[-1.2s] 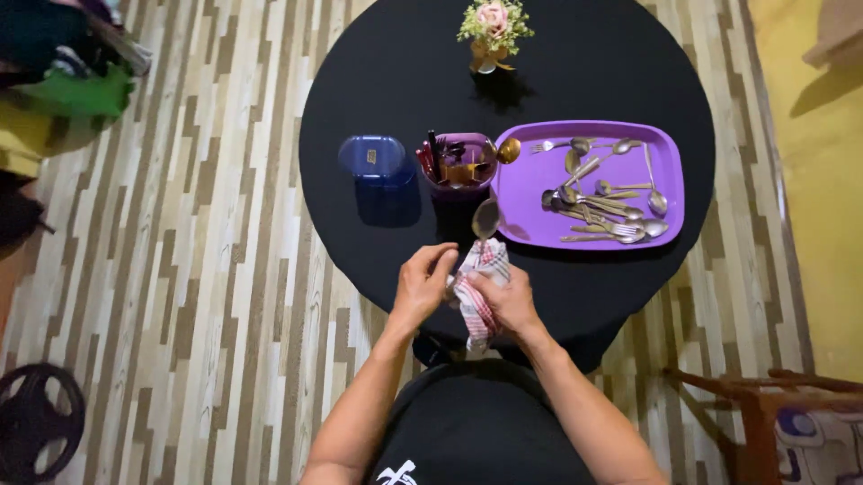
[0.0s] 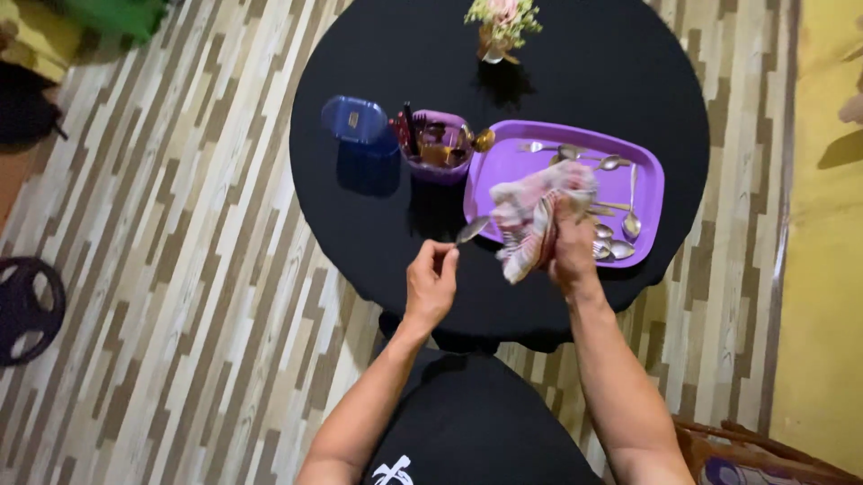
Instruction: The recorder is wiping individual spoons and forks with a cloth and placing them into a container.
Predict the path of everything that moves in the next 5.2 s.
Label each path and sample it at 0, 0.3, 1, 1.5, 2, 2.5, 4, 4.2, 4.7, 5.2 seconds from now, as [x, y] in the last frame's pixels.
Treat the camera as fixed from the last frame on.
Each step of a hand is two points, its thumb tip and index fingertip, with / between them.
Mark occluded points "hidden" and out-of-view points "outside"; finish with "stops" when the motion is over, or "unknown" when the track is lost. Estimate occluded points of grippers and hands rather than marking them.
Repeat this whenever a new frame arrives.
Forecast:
red and white checked cloth: [537, 216] [475, 246] [457, 241] [473, 251] [458, 256] [443, 293] [453, 241] [464, 235] [471, 264] [472, 266]
silver spoon: [464, 237] [446, 244] [409, 258] [448, 233] [489, 208] [443, 232] hidden [419, 255] [503, 225] [492, 213]
left hand: [455, 256]/[454, 253] [461, 265]/[463, 266] [400, 265]/[401, 274] [431, 281]/[430, 288] [442, 270]/[446, 277] [438, 250]/[440, 247] [416, 270]/[419, 266] [412, 262]/[417, 273] [454, 285]/[460, 286] [462, 284]/[467, 286]
right hand: [559, 193]/[548, 197] [471, 227]/[481, 227] [456, 229]/[470, 231] [473, 230]/[488, 234] [458, 243]/[470, 244] [426, 280]/[438, 279] [454, 220]/[466, 220] [467, 229]/[472, 228] [470, 249]/[478, 253] [462, 252]/[474, 247]

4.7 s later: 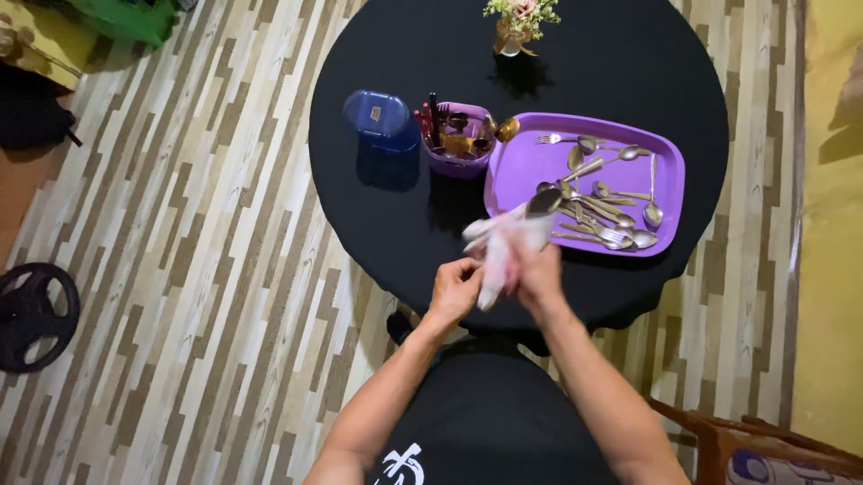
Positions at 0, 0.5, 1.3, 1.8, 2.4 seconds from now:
red and white checked cloth: [504, 248] [503, 251] [459, 281] [491, 255] [504, 203]
silver spoon: [535, 209] [522, 198] [462, 217] [456, 219] hidden
left hand: [484, 271]/[490, 272] [492, 269]/[497, 271] [457, 234]/[458, 233] [446, 232]/[449, 237] [466, 224]/[466, 224]
right hand: [504, 233]/[511, 237] [495, 236]/[505, 233] [441, 268]/[453, 268] [493, 239]/[502, 244] [508, 190]/[507, 190]

